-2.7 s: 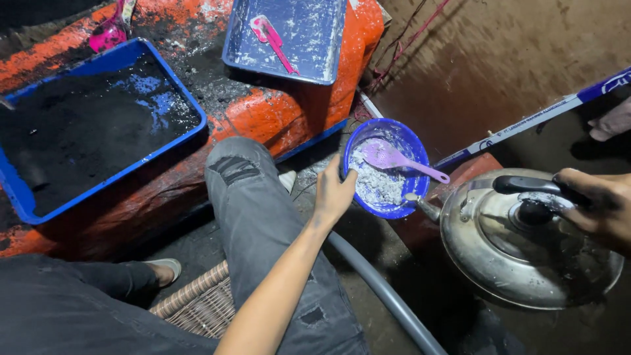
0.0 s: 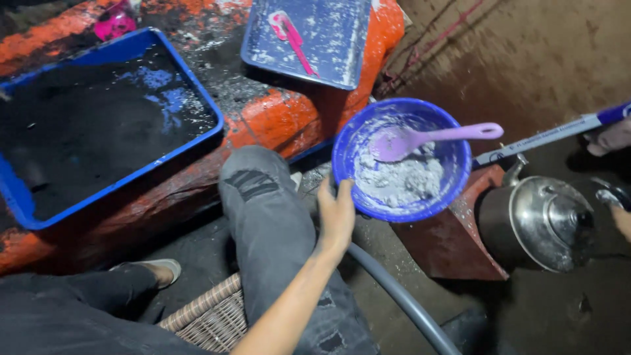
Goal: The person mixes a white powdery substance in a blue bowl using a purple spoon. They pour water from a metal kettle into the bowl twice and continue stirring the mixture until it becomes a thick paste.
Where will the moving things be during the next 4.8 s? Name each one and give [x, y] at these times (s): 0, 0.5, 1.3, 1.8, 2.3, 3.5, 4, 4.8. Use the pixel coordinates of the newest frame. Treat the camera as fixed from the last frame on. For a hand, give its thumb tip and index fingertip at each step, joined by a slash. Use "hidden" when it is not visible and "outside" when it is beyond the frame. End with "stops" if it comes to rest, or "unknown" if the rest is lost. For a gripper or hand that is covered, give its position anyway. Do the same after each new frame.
round blue plastic bowl: [401, 160] [394, 158] [29, 109] [70, 115] [56, 116] [73, 116] stops
purple plastic spoon: [429, 137] [420, 139] [61, 83] [84, 83] [67, 89] [78, 89] [77, 99] [78, 111]
left hand: [353, 176]/[347, 168] [341, 175]/[342, 169] outside outside/[5, 132] outside [8, 132]/[9, 130] [7, 132]/[8, 128] [10, 132]/[18, 131]

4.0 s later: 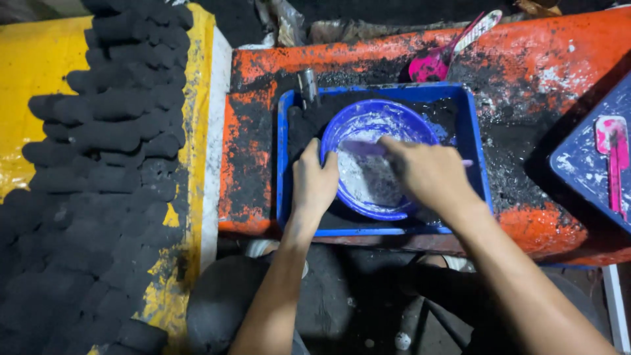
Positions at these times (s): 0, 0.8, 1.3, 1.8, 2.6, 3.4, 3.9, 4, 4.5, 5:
round blue plastic bowl: [380, 159] [382, 159] [383, 160] [385, 161] [387, 167] [393, 168] stops
purple plastic spoon: [396, 152] [390, 164] [394, 175] [404, 171] [416, 181] [424, 159] [406, 170] [407, 174] [446, 162] [457, 178]
left hand: [330, 155]/[321, 142] [330, 155]/[328, 150] [332, 153]/[330, 148] [334, 157]/[330, 152] [335, 159]/[331, 150] [344, 159]/[339, 148] [344, 156]/[338, 161] [343, 156]/[339, 161] [346, 159]/[345, 160] [348, 160]/[345, 159]
right hand: [402, 159]/[382, 139] [388, 182]/[379, 150] [402, 191]/[386, 164] [412, 182]/[391, 159] [418, 199]/[399, 176] [427, 180]/[413, 152] [399, 188]/[392, 173] [400, 192]/[392, 182] [436, 170]/[417, 154] [442, 173]/[440, 174]

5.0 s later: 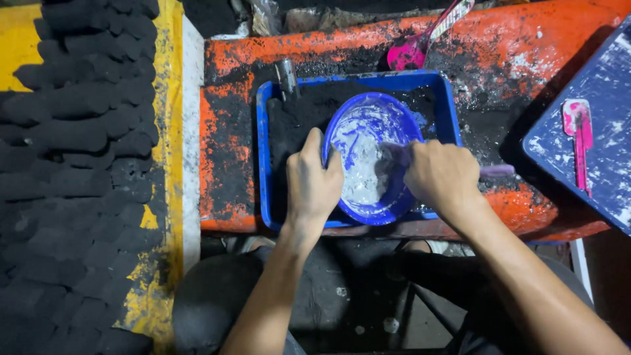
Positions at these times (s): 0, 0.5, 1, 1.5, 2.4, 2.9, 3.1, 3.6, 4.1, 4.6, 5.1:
purple plastic spoon: [437, 164] [434, 173] [433, 174] [432, 175] [429, 178] [427, 180] [425, 180] [421, 181] [418, 181] [412, 181] [406, 142]
left hand: [330, 151]/[327, 150] [325, 146]/[322, 143] [326, 144]/[319, 136] [325, 144]/[321, 139] [327, 143]/[323, 145] [326, 143]/[322, 145] [326, 141]/[323, 144] [326, 140]/[323, 145] [326, 141]/[322, 146] [325, 140]/[322, 144] [318, 138]/[314, 133]
right hand: [423, 159]/[420, 161] [418, 175]/[418, 182] [422, 178]/[427, 182] [408, 181]/[414, 186] [407, 186]/[408, 188] [397, 184]/[399, 186] [395, 186]/[396, 188] [393, 186]/[394, 188] [386, 186]/[386, 192] [381, 187]/[381, 194] [391, 150]/[383, 144]

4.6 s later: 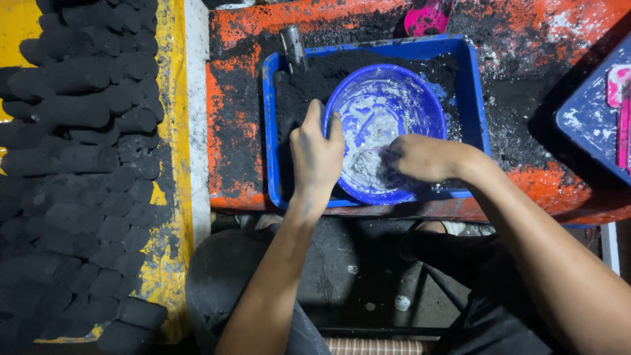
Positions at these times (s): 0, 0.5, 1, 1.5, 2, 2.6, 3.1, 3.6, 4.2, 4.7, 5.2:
purple plastic spoon: [426, 159] [420, 116] [432, 106] [436, 106] [434, 97] [450, 101] [457, 101] [472, 101] [443, 106] [424, 116] [405, 143]
left hand: [332, 115]/[328, 118] [324, 112]/[321, 107] [329, 113]/[322, 124] [329, 114]/[323, 123] [329, 116]/[324, 125] [329, 117]/[323, 126] [328, 117]/[322, 126] [329, 116]/[323, 124] stops
right hand: [393, 165]/[392, 172] [404, 125]/[395, 119] [418, 120]/[410, 103] [412, 123]/[416, 99] [421, 121]/[408, 90] [419, 120]/[421, 86] [416, 116]/[434, 94] [444, 113]/[449, 90] [434, 106]/[456, 69] [421, 137]/[404, 104] [400, 157]/[405, 164]

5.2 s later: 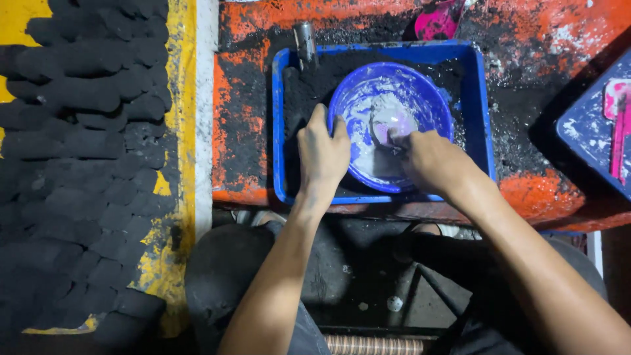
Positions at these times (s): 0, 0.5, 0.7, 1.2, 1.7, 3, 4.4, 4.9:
round blue plastic bowl: [390, 126] [392, 124] [393, 127] [397, 120] [402, 130] [404, 125] [396, 127] [397, 128]
purple plastic spoon: [412, 144] [445, 148] [450, 113] [453, 94] [450, 115] [483, 135] [466, 136] [451, 149]
left hand: [336, 116]/[333, 118] [339, 113]/[334, 119] [341, 114]/[335, 124] [351, 115]/[347, 117] [353, 119]/[348, 120] [358, 118]/[350, 119] [354, 123]/[347, 108] [351, 124]/[346, 113]
right hand: [406, 157]/[411, 165] [443, 145]/[430, 130] [449, 132]/[460, 88] [447, 108]/[433, 76] [443, 126]/[435, 96] [476, 137]/[479, 117] [433, 145]/[441, 145] [432, 159]/[429, 159]

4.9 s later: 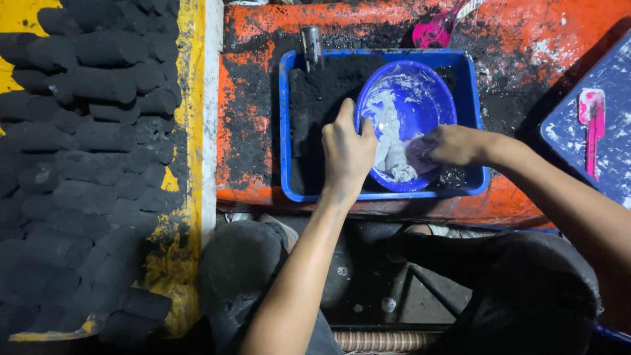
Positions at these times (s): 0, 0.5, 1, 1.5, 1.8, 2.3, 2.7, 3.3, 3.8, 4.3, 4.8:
purple plastic spoon: [449, 149] [434, 158] [453, 103] [475, 96] [472, 100] [478, 97] [481, 95] [472, 89] [474, 88] [471, 97] [479, 92]
right hand: [431, 158]/[428, 159] [406, 158]/[403, 164] [434, 111]/[428, 89] [448, 106]/[453, 101] [454, 126]/[443, 81] [450, 113]/[447, 78] [443, 108]/[453, 92] [454, 95]/[452, 98] [433, 97]/[451, 89] [447, 112]/[446, 80] [440, 112]/[461, 104]

